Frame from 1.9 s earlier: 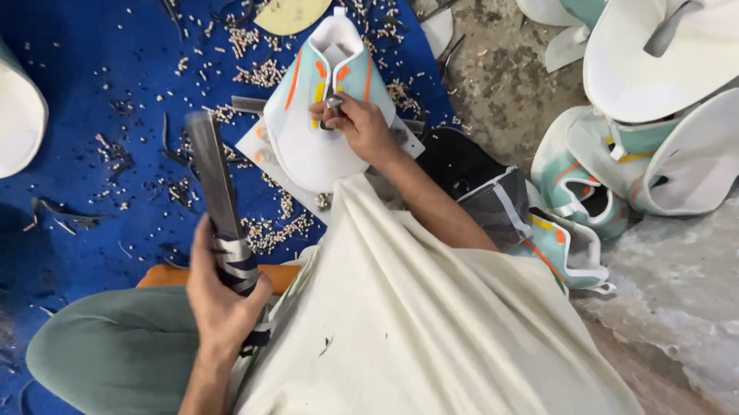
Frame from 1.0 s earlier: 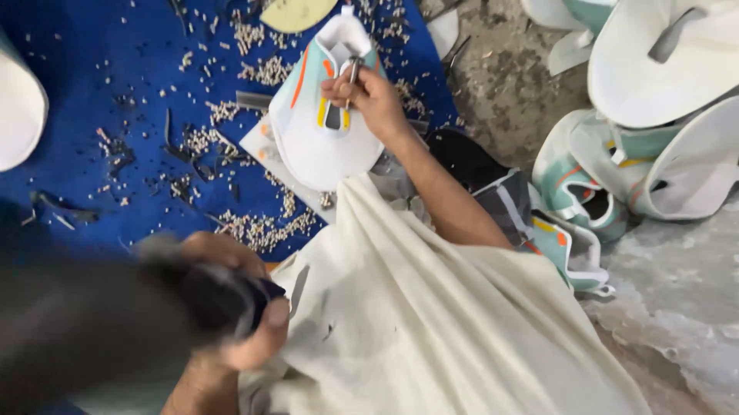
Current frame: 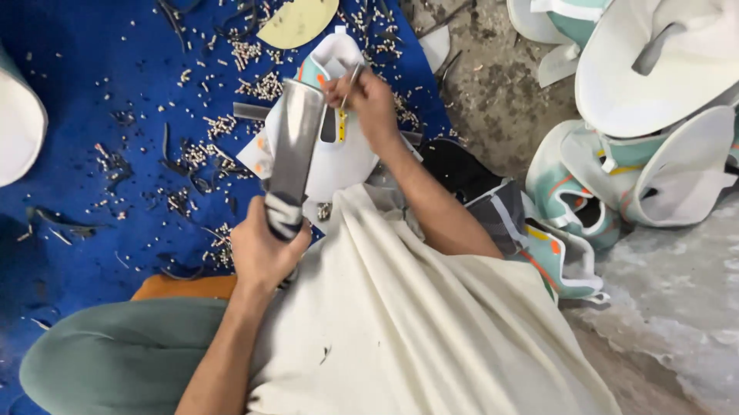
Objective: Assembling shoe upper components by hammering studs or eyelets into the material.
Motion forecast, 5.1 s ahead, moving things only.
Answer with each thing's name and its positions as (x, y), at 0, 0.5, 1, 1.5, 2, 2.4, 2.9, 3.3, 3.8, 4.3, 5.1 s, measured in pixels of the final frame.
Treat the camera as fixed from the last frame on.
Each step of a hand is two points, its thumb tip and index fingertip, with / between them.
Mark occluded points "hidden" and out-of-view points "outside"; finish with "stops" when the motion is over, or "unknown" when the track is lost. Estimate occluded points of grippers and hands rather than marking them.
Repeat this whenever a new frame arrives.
flat metal striking bar with wrapped handle: (289, 184) (287, 178) (302, 151) (231, 242) (214, 209) (274, 193) (270, 183) (171, 295) (178, 274) (122, 277) (280, 130)
metal hole punch: (350, 85) (347, 80) (348, 69) (348, 58) (313, 98) (307, 122) (310, 110) (321, 77) (324, 64) (331, 46) (410, 90)
left hand: (307, 218)/(277, 204) (307, 212)/(275, 192) (309, 200)/(277, 185) (311, 201)/(263, 162) (274, 251)/(231, 231) (291, 224)/(265, 220) (288, 213)/(259, 190) (282, 223)/(250, 209) (289, 214)/(254, 201) (285, 221)/(234, 191) (286, 178)/(257, 163)
right hand: (339, 85)/(335, 86) (340, 68)/(334, 69) (338, 69)/(336, 56) (339, 56)/(337, 53) (307, 92)/(305, 94) (305, 121)/(299, 117) (304, 108)/(304, 107) (311, 78)/(312, 81) (313, 67)/(312, 71) (319, 46)/(315, 48) (321, 55)/(320, 44)

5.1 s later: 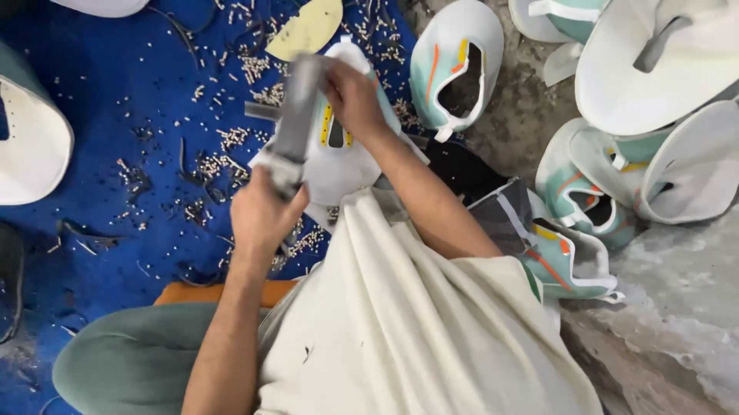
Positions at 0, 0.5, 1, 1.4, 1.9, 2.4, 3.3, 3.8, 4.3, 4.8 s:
flat metal striking bar with wrapped handle: (290, 148) (266, 253) (266, 253) (266, 253) (266, 253) (266, 253) (201, 243) (289, 206) (303, 204) (202, 332)
metal hole punch: (413, 101) (460, 123) (511, 112) (406, 162) hidden hidden (345, 134) (377, 92) (343, 134) (353, 90)
mint and white shoe upper: (335, 136) (335, 136) outside hidden hidden hidden hidden hidden hidden hidden
mint and white shoe upper: (456, 69) (473, 63) (469, 40) (297, 172) (345, 40) (339, 136) stops
left hand: (296, 192)/(269, 179) (276, 247)/(236, 237) (203, 42)/(179, 37) (257, 168)/(251, 153) (302, 83)/(316, 61) (323, 222)/(338, 190) (263, 302)/(195, 245) (314, 244)/(286, 224) (316, 235)/(293, 228) (314, 254)/(262, 245)
right hand: (326, 73)/(325, 64) (449, 121)/(463, 104) (497, 112)/(485, 104) (385, 177)/(374, 145) (385, 56)/(377, 30) (383, 177)/(369, 150) (342, 140)/(329, 125) (361, 95)/(360, 100) (343, 131)/(336, 119) (341, 102)/(340, 101)

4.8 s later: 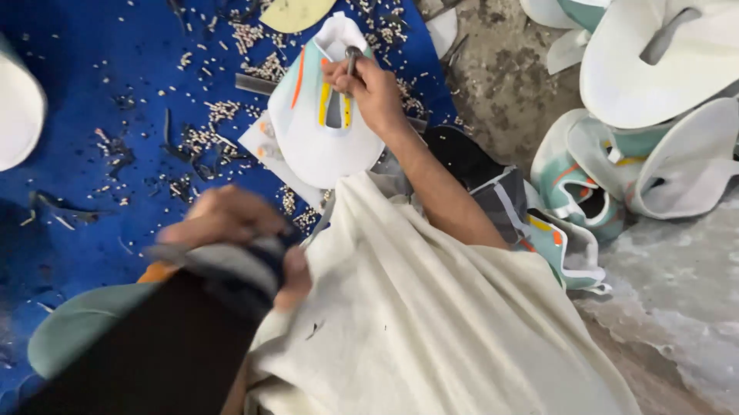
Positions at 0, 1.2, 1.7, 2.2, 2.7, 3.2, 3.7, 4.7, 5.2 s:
flat metal striking bar with wrapped handle: (185, 317) (238, 225) (142, 240) (261, 172) (161, 324) (111, 296) (137, 262) (113, 265) (162, 147)
metal hole punch: (350, 67) (345, 60) (367, 39) (394, 29) (313, 99) (326, 73) (328, 66) (338, 36) (332, 21)
left hand: (306, 238)/(252, 226) (309, 197)/(270, 175) (291, 219)/(227, 193) (294, 212)/(263, 199) (275, 259)/(233, 236) (263, 237)/(218, 211) (275, 212)/(238, 199) (283, 202)/(231, 177) (262, 186)/(218, 174)
right hand: (337, 79)/(336, 79) (337, 58)/(338, 57) (357, 33)/(355, 37) (384, 26)/(371, 30) (306, 108)/(305, 108) (312, 81)/(310, 81) (316, 69)/(315, 73) (323, 36)/(320, 40) (318, 23)/(316, 29)

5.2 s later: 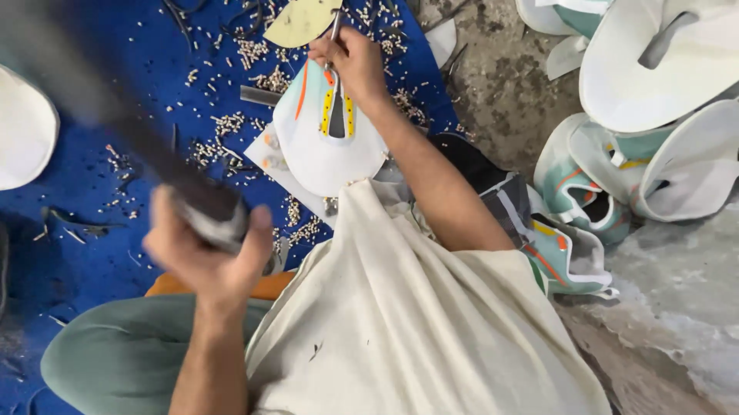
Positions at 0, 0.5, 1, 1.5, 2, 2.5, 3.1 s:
flat metal striking bar with wrapped handle: (179, 179) (254, 226) (278, 245) stops
metal hole punch: (334, 37) (401, 68) (463, 97) (542, 134) (428, 98) hidden hidden
grey and black shoe upper: (487, 188) (487, 188) (480, 196) (541, 178) (362, 106) (354, 97) (344, 126)
left hand: (268, 201)/(226, 191) (268, 257)/(235, 251) (310, 133)/(272, 112) (263, 158)/(263, 152) (302, 114)/(263, 50) (287, 132)/(316, 108) (327, 227)/(331, 181)
right hand: (321, 39)/(318, 45) (396, 65)/(383, 62) (454, 175)/(475, 150) (509, 147)/(532, 124) (400, 114)/(411, 85) (391, 100)/(364, 79) (379, 180)/(365, 145)

